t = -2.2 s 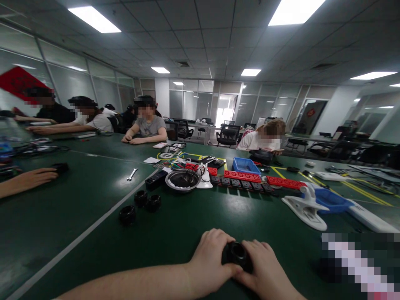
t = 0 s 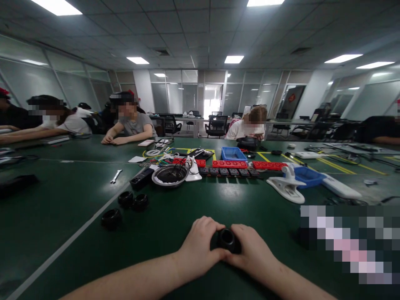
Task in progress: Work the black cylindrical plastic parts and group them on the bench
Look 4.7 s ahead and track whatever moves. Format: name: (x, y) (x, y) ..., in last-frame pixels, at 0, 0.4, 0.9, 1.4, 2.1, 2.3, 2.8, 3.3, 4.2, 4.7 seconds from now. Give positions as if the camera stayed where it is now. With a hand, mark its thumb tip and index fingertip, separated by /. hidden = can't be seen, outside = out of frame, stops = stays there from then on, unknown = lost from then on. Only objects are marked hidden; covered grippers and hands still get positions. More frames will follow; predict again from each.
black cylindrical plastic part: (227, 240) (228, 242) (226, 240) (227, 250) (224, 241) (225, 239) (224, 240) (221, 239) (225, 245) (227, 243)
left hand: (228, 255)/(225, 232) (223, 250)/(232, 230) (224, 250)/(227, 235) (226, 264)/(234, 242) (226, 253)/(231, 234) (226, 253)/(230, 234) (225, 250)/(228, 230) (227, 253)/(221, 233) (229, 258)/(228, 238) (231, 261)/(231, 235)
right hand: (224, 254)/(231, 242) (235, 260)/(229, 245) (220, 263)/(230, 241) (236, 269)/(228, 251) (231, 261)/(223, 244) (228, 259)/(226, 244) (224, 264)/(221, 236) (222, 260)/(225, 240) unknown

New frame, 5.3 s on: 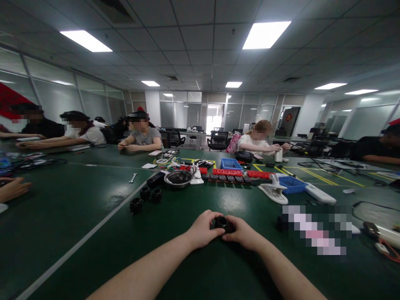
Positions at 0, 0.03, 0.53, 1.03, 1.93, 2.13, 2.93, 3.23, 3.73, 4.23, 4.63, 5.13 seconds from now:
right hand: (224, 239)/(222, 227) (224, 239)/(222, 228) (223, 237)/(220, 225) (219, 231)/(222, 223) (224, 235)/(221, 225) (220, 232)/(223, 227) (220, 233)/(223, 226) (221, 237)/(217, 218) (218, 231)/(222, 225) (224, 241)/(220, 229) (217, 230)/(222, 223) (222, 238)/(224, 229)

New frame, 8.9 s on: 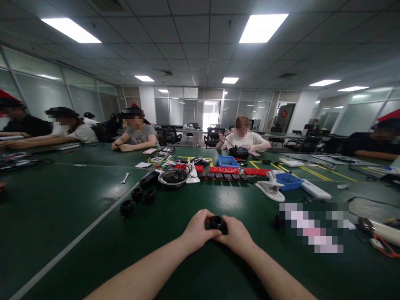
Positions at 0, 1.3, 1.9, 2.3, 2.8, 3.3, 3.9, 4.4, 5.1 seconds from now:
right hand: (216, 235)/(221, 229) (221, 240)/(218, 231) (216, 232)/(220, 227) (216, 237)/(219, 230) (220, 240)/(215, 226) (217, 239)/(215, 220) (216, 234)/(219, 227) (217, 234)/(220, 229) (225, 235)/(217, 213)

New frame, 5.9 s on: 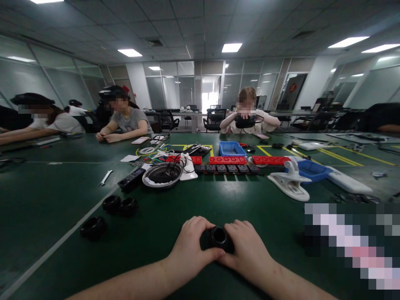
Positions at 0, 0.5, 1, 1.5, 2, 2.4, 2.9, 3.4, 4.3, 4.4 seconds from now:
black cylindrical plastic part: (218, 238) (222, 242) (222, 251) (220, 246) (223, 248) (219, 243) (220, 251) (220, 246) (221, 250) (220, 250)
left hand: (220, 254)/(214, 233) (221, 261)/(226, 234) (223, 267)/(229, 241) (218, 258)/(218, 240) (219, 260)/(221, 241) (217, 257)/(216, 237) (226, 272)/(226, 245) (220, 261)/(226, 237) (220, 266)/(227, 242) (219, 264)/(222, 243)
right hand: (216, 256)/(225, 244) (225, 266)/(219, 242) (226, 285)/(219, 248) (214, 276)/(225, 248) (226, 273)/(221, 248) (215, 271)/(219, 234) (228, 279)/(225, 255) (222, 281)/(216, 243) (227, 271)/(224, 252) (220, 274)/(225, 250)

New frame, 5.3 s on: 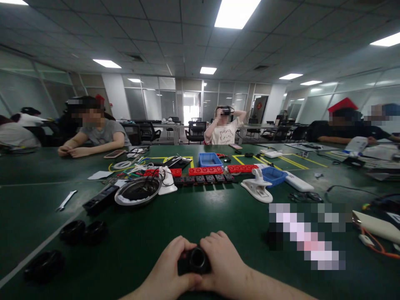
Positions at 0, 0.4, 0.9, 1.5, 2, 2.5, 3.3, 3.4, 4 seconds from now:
black cylindrical plastic part: (198, 261) (198, 261) (197, 256) (195, 255) (195, 256) (194, 251) (197, 254) stops
left hand: (195, 277)/(196, 257) (192, 278)/(203, 255) (194, 270)/(199, 249) (194, 265)/(197, 247) (194, 268)/(200, 242) (193, 264)/(194, 241) (195, 266)/(198, 244) stops
right hand: (189, 294)/(202, 258) (207, 281)/(203, 266) (192, 288)/(201, 253) (192, 276)/(203, 255) (203, 281)/(192, 248) (190, 274)/(200, 250) (192, 286)/(197, 249) (198, 288)/(193, 248) (192, 286)/(198, 249)

